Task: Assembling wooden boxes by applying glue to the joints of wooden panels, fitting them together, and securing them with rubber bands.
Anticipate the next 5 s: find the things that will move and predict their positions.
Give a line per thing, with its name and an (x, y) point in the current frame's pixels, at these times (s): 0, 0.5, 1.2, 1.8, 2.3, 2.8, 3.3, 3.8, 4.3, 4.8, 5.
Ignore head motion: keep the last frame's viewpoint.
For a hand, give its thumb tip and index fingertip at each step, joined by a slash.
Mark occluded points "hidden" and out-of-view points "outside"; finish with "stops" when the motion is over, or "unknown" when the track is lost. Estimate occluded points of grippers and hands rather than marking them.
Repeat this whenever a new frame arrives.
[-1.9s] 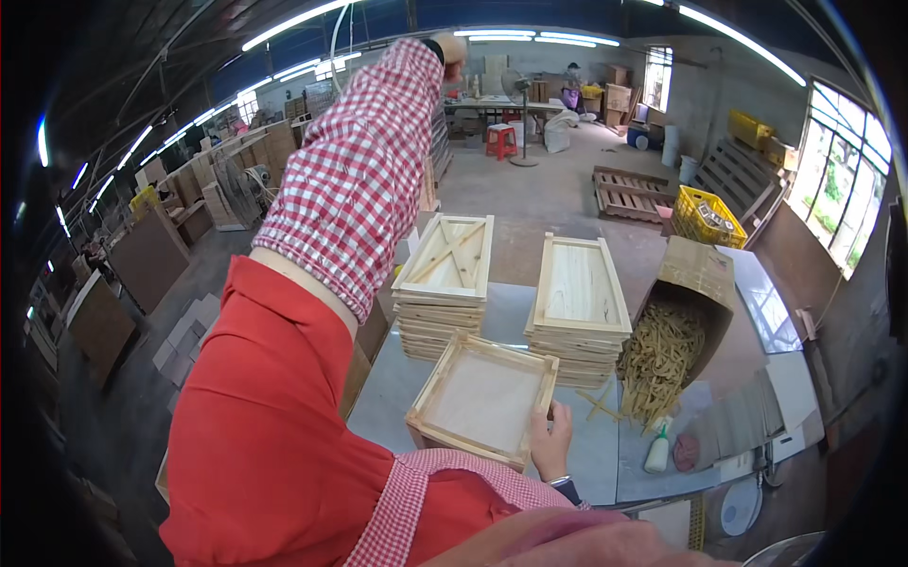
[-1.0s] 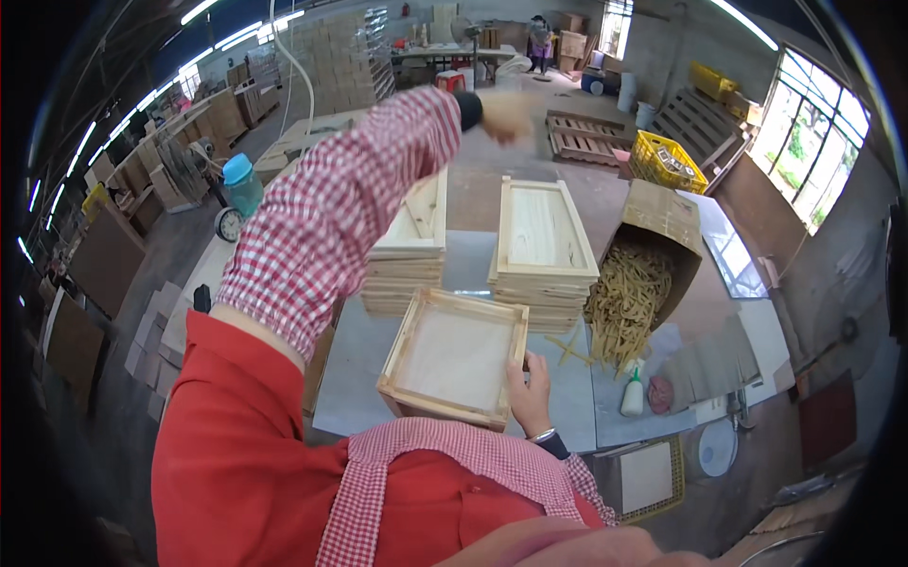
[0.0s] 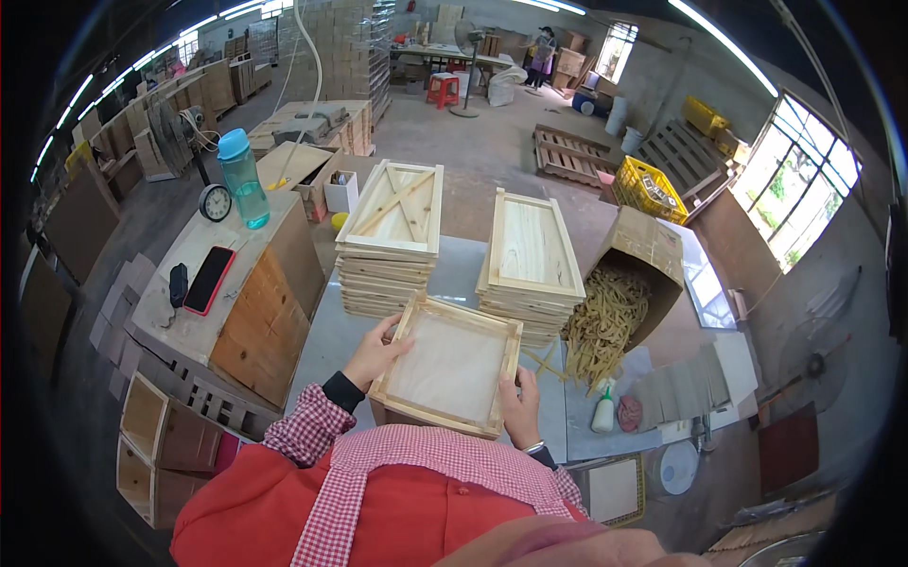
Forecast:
wooden box: (448, 367) (448, 369) (452, 366) (451, 359) (449, 360) (452, 366) (450, 369) (449, 362) (425, 377) (491, 393) (517, 417)
left hand: (413, 341)/(407, 317) (413, 342)/(408, 321) (408, 333)/(413, 322) (390, 326)/(389, 315) (405, 291)/(414, 304) (402, 347)/(404, 348) (401, 336)/(399, 339) (394, 338)/(395, 345) (363, 355)/(379, 359) (431, 374)/(448, 380) (472, 332)/(496, 350)
right hand: (504, 378)/(508, 367) (506, 376)/(508, 368) (508, 376)/(508, 369) (544, 354)/(535, 363) (487, 404)/(476, 403) (510, 374)/(512, 362) (511, 370)/(509, 356) (507, 362)/(501, 361) (499, 388)/(492, 385) (527, 429)/(520, 423) (584, 445)/(571, 427)

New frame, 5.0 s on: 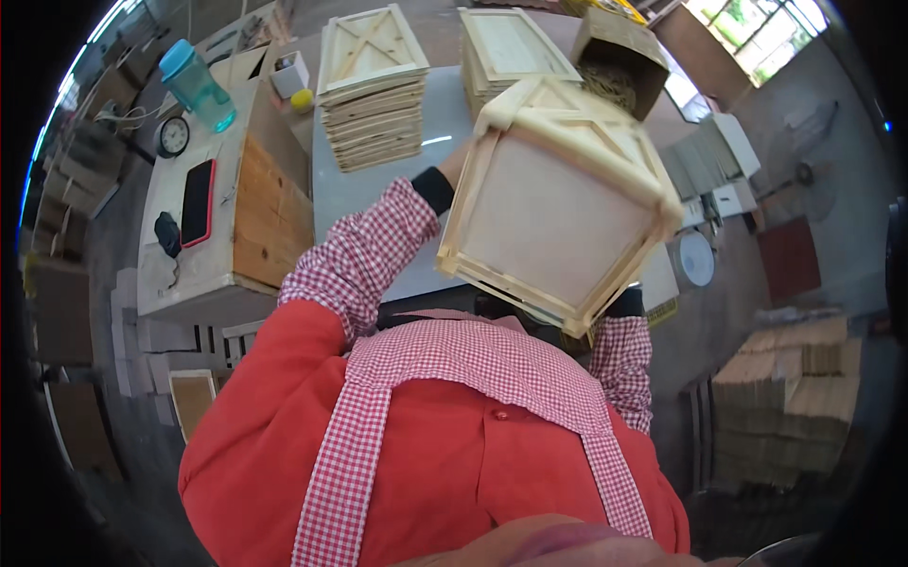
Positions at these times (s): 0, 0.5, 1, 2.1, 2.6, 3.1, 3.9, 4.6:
wooden box: (556, 206) (544, 149) (483, 163) (529, 166) (504, 147) (487, 165) (480, 154) (484, 152)
left hand: (488, 129)/(516, 143) (438, 130)/(473, 128) (401, 173)/(413, 165) (453, 163)/(455, 175) (427, 198)/(430, 203) (408, 192)/(411, 197) (425, 83)/(429, 85) (426, 88)/(430, 88)
right hand: (625, 223)/(605, 209) (631, 207)/(604, 187) (549, 205)/(543, 200) (436, 142)/(441, 134) (384, 160)/(386, 160) (541, 213)/(534, 214) (550, 111)/(548, 94) (553, 117)/(550, 93)

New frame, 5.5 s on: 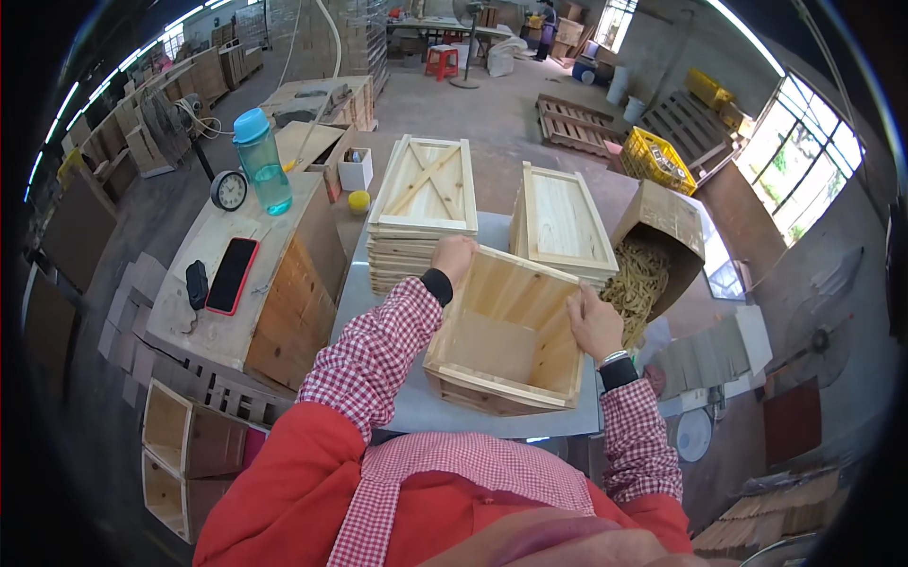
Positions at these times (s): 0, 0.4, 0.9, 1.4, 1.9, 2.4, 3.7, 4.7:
left hand: (472, 245)/(473, 248) (501, 260)/(494, 235) (500, 283)/(500, 250) (502, 282)/(503, 250) (500, 282)/(502, 252) (500, 283)/(501, 252) (497, 206)/(485, 168) (255, 56)/(260, 59)
right hand: (571, 302)/(583, 286) (572, 301)/(585, 286) (576, 253)/(584, 220) (564, 244)/(575, 221) (572, 308)/(587, 286) stops

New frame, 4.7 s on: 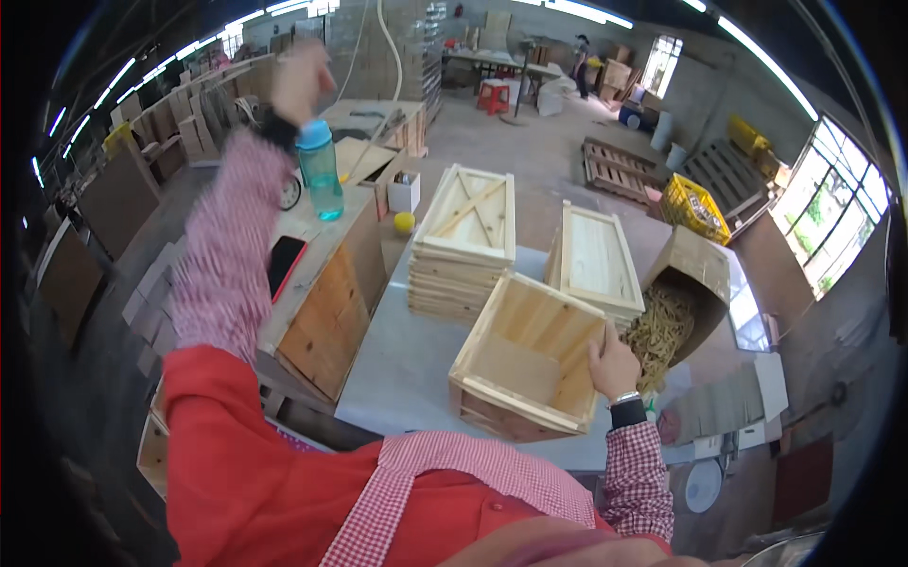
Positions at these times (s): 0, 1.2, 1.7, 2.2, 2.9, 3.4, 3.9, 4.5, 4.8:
left hand: (328, 68)/(332, 71) (460, 379)/(468, 361) (511, 307)/(504, 281) (512, 310)/(515, 274) (506, 309)/(489, 286) (516, 263)/(513, 268) (481, 343)/(479, 345) (483, 330)/(488, 326) (470, 341)/(473, 334)
right hand: (592, 344)/(613, 321) (597, 349)/(614, 321) (476, 393)/(467, 361) (482, 394)/(466, 367) (626, 373)/(631, 361) (544, 436)/(538, 424) (600, 386)/(598, 378) (601, 382)/(599, 365) (595, 374)/(590, 368)

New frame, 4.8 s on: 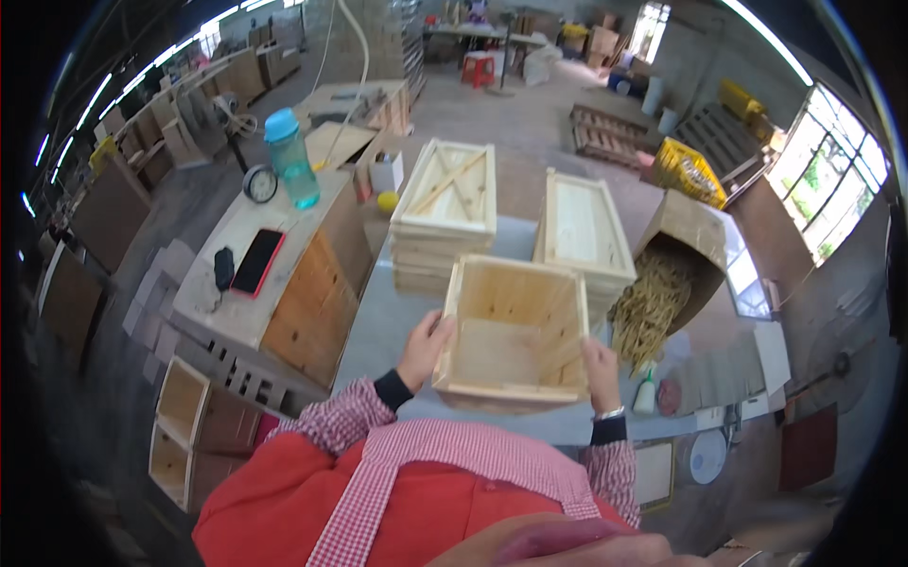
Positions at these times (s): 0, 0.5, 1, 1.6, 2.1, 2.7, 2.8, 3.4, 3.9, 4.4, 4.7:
wooden box: (512, 333) (515, 334) (525, 346) (505, 354) (499, 359) (416, 383) (345, 421) (257, 509) (271, 515) (241, 515) (241, 515)
left hand: (451, 322)/(455, 314) (456, 256)/(464, 264) (466, 318)/(469, 316) (461, 263)/(465, 269) (451, 273)/(463, 278) (359, 426)/(340, 386) (313, 481)/(282, 446) (267, 552)/(247, 541) (265, 550)/(250, 546) (323, 455)/(322, 444) (319, 453)/(323, 436)
right hand: (584, 347)/(579, 341) (545, 410)/(535, 406) (599, 349)/(601, 335) (602, 300)/(598, 300) (588, 304)/(583, 302) (486, 324)/(477, 307) (385, 363)/(368, 343) (315, 422)/(310, 413) (336, 420)/(344, 419) (357, 419)/(362, 415) (430, 413)/(422, 416)

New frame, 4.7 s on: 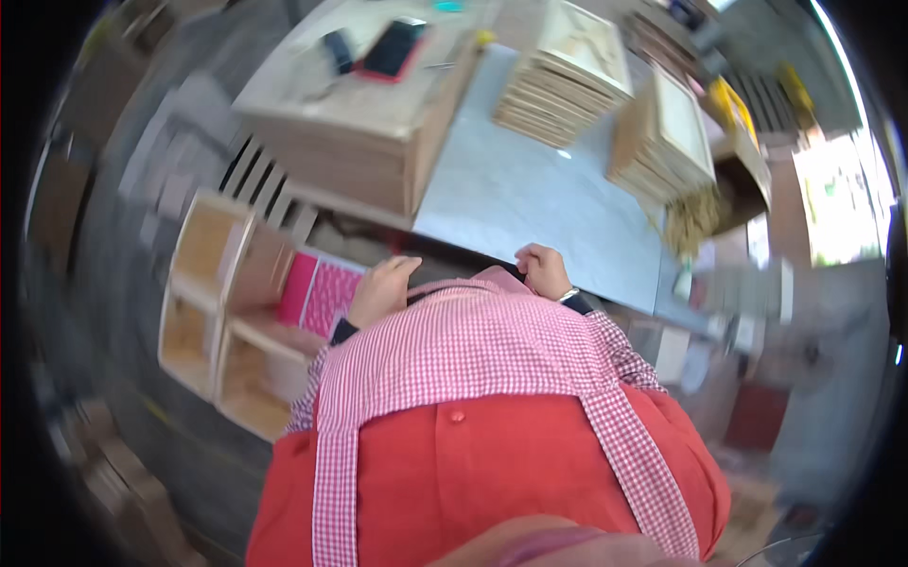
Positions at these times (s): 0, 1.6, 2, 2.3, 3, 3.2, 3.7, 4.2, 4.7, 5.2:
pair of plain wooden panels: (682, 125) (682, 125) (729, 161) (716, 188) (678, 329) (644, 348) (609, 364) (592, 281) (573, 281) (557, 270)
left hand: (422, 291)/(426, 271) (570, 230)/(575, 213) (655, 142)/(642, 141) (635, 160)/(629, 152) (659, 274)/(675, 252) (621, 263)/(615, 233) (549, 284)/(542, 275) (513, 294)/(506, 285) (496, 302)/(493, 290) (497, 288)/(490, 280)
right hand: (531, 258)/(520, 260) (541, 352)/(539, 354) (718, 199)/(716, 201) (700, 184)/(697, 187) (705, 287)/(702, 272) (688, 274)/(691, 260) (612, 236)/(619, 227) (584, 224)/(593, 214) (676, 300)/(692, 303) (690, 292)/(694, 298)

